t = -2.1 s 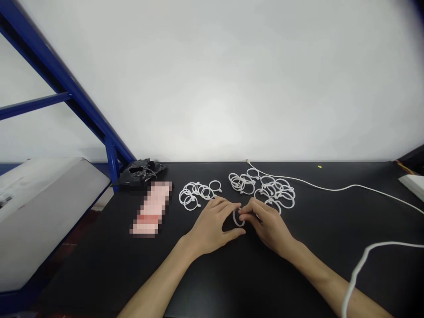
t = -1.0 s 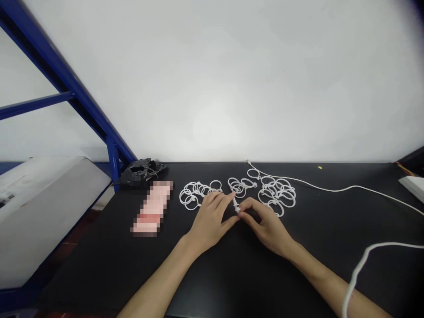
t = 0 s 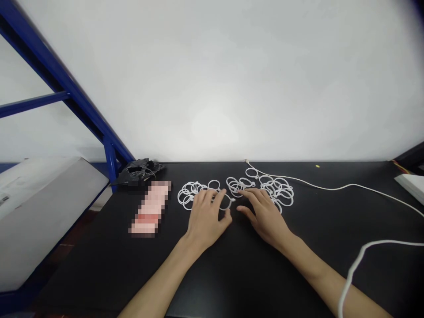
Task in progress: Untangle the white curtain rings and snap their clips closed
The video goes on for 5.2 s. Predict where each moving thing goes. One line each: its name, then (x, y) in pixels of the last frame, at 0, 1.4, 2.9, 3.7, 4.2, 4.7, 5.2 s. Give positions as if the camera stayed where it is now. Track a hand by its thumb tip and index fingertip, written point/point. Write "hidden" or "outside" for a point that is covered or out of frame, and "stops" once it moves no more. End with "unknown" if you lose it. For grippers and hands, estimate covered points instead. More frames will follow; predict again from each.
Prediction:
white curtain ring: hidden (236, 205) (230, 203) (238, 209) (237, 216) hidden hidden
left hand: (225, 208)/(226, 191) (230, 207)/(232, 209) (228, 203)/(230, 206) (238, 216)/(240, 210) (245, 224)/(241, 208) (206, 199)/(210, 180) (233, 210)/(236, 198)
right hand: (240, 205)/(237, 194) (247, 204)/(248, 207) (244, 206)/(246, 206) (245, 203)/(241, 205) (245, 207)/(240, 209) (247, 204)/(251, 197) (244, 205)/(243, 204)

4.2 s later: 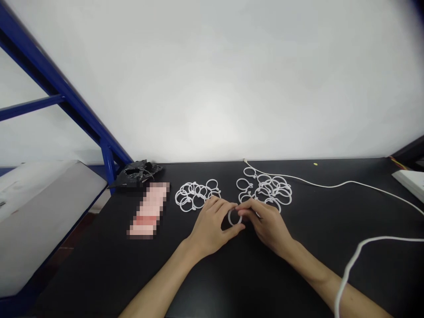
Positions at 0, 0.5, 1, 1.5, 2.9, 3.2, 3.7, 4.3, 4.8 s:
white curtain ring: hidden (244, 198) (236, 198) (231, 207) (236, 218) (237, 218) hidden hidden hidden
white curtain ring: hidden hidden (241, 213) (242, 212) (244, 207) (244, 207) (244, 207) (236, 211) (234, 220)
left hand: (243, 224)/(239, 208) (204, 199)/(208, 180) (231, 210)/(233, 198) (229, 207)/(227, 213) (245, 227)/(239, 210) (245, 227)/(241, 212) (207, 204)/(213, 189) (229, 207)/(233, 205) (231, 209)/(237, 208)
right hand: (243, 207)/(238, 209) (245, 204)/(249, 197) (242, 205)/(241, 204) (242, 203)/(240, 204) (238, 209)/(241, 213) (239, 210)/(242, 216) (242, 210)/(243, 194) (235, 217)/(233, 196) (240, 212)/(235, 212)

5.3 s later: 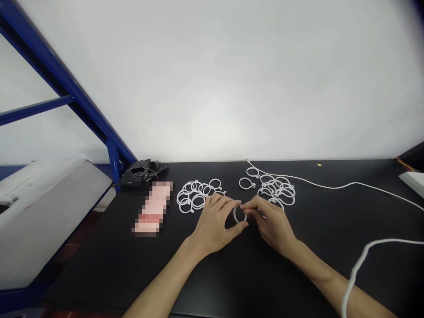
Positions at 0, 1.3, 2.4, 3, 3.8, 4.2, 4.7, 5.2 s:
white curtain ring: (245, 184) (238, 214) (231, 206) (217, 215) hidden hidden hidden hidden
white curtain ring: hidden hidden hidden (261, 196) (235, 211) (238, 212) (231, 206) (217, 216)
left hand: (246, 222)/(242, 205) (241, 219)/(240, 204) (238, 213)/(233, 197) (215, 202)/(219, 189) (229, 205)/(234, 203) (241, 218)/(241, 202) (234, 211)/(235, 196) (217, 216)/(218, 199)
right hand: (248, 207)/(244, 212) (246, 200)/(247, 210) (249, 201)/(246, 192) (256, 196)/(261, 181) (244, 215)/(238, 203) (247, 210)/(241, 211) (246, 207)/(243, 195) (304, 236)/(303, 225)

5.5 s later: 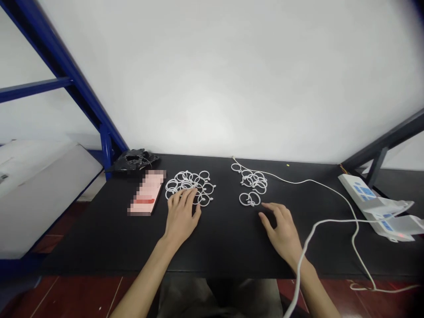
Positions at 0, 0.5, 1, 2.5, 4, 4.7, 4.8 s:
white curtain ring: (245, 199) (244, 200) (235, 186) (227, 191) (228, 188) (231, 196) (231, 196)
left hand: (197, 203)/(198, 189) (191, 202)/(191, 187) (222, 201)/(224, 186) (225, 184)/(225, 186) (228, 197)/(227, 181) (235, 204)/(235, 189) (236, 203)/(235, 189)
right hand: (263, 214)/(263, 205) (254, 204)/(254, 204) (245, 189)/(243, 190) (235, 197)/(236, 185) (235, 194)/(230, 194) (237, 191)/(236, 195) (237, 191)/(236, 196)

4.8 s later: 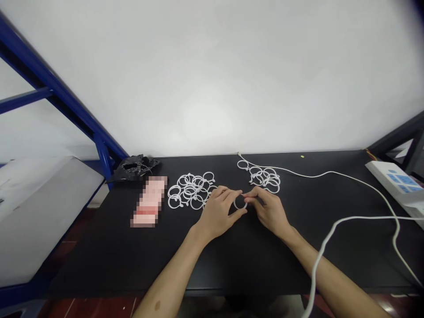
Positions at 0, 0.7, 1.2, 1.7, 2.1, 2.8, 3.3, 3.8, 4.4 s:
white curtain ring: hidden hidden (252, 180) (241, 196) (243, 196) (242, 199) (233, 192) (232, 188) (239, 200)
left hand: (247, 209)/(244, 193) (214, 190)/(217, 176) (232, 198)/(236, 191) (242, 202)/(241, 182) (239, 202)/(242, 195) (235, 203)/(241, 199) (229, 189)/(225, 190) (234, 188)/(226, 190) (247, 208)/(241, 190)
right hand: (247, 195)/(246, 200) (258, 186)/(258, 181) (255, 187)/(253, 185) (249, 193)/(249, 195) (248, 195)/(248, 199) (250, 190)/(250, 195) (250, 190)/(250, 192) (241, 202)/(242, 192) (249, 195)/(244, 197)

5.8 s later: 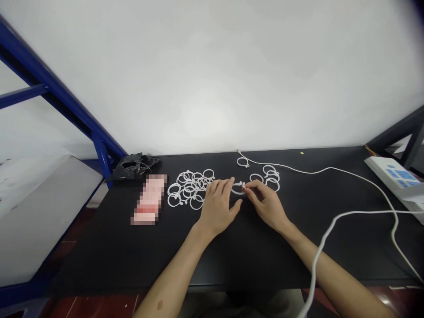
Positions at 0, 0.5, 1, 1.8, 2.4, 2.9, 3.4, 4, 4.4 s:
white curtain ring: (238, 188) (238, 196) (242, 202) hidden hidden hidden hidden hidden hidden
white curtain ring: (256, 179) (256, 179) (256, 179) (246, 179) (237, 196) (239, 199) hidden hidden hidden
white curtain ring: (242, 162) (242, 162) (242, 162) (242, 162) (242, 162) (242, 162) (240, 164) (238, 198) (241, 200)
left hand: (238, 198)/(235, 179) (240, 203)/(240, 184) (249, 208)/(243, 188) (229, 192)/(229, 175) (243, 202)/(238, 187) (246, 204)/(241, 191) (217, 185)/(216, 171) (242, 203)/(242, 188) (247, 208)/(243, 193)
right hand: (245, 189)/(244, 190) (241, 194)/(241, 190) (243, 194)/(248, 198) (251, 187)/(248, 183) (244, 194)/(239, 191) (244, 192)/(242, 193) (244, 167)/(244, 166) (246, 199)/(239, 196) (244, 197)/(241, 196)

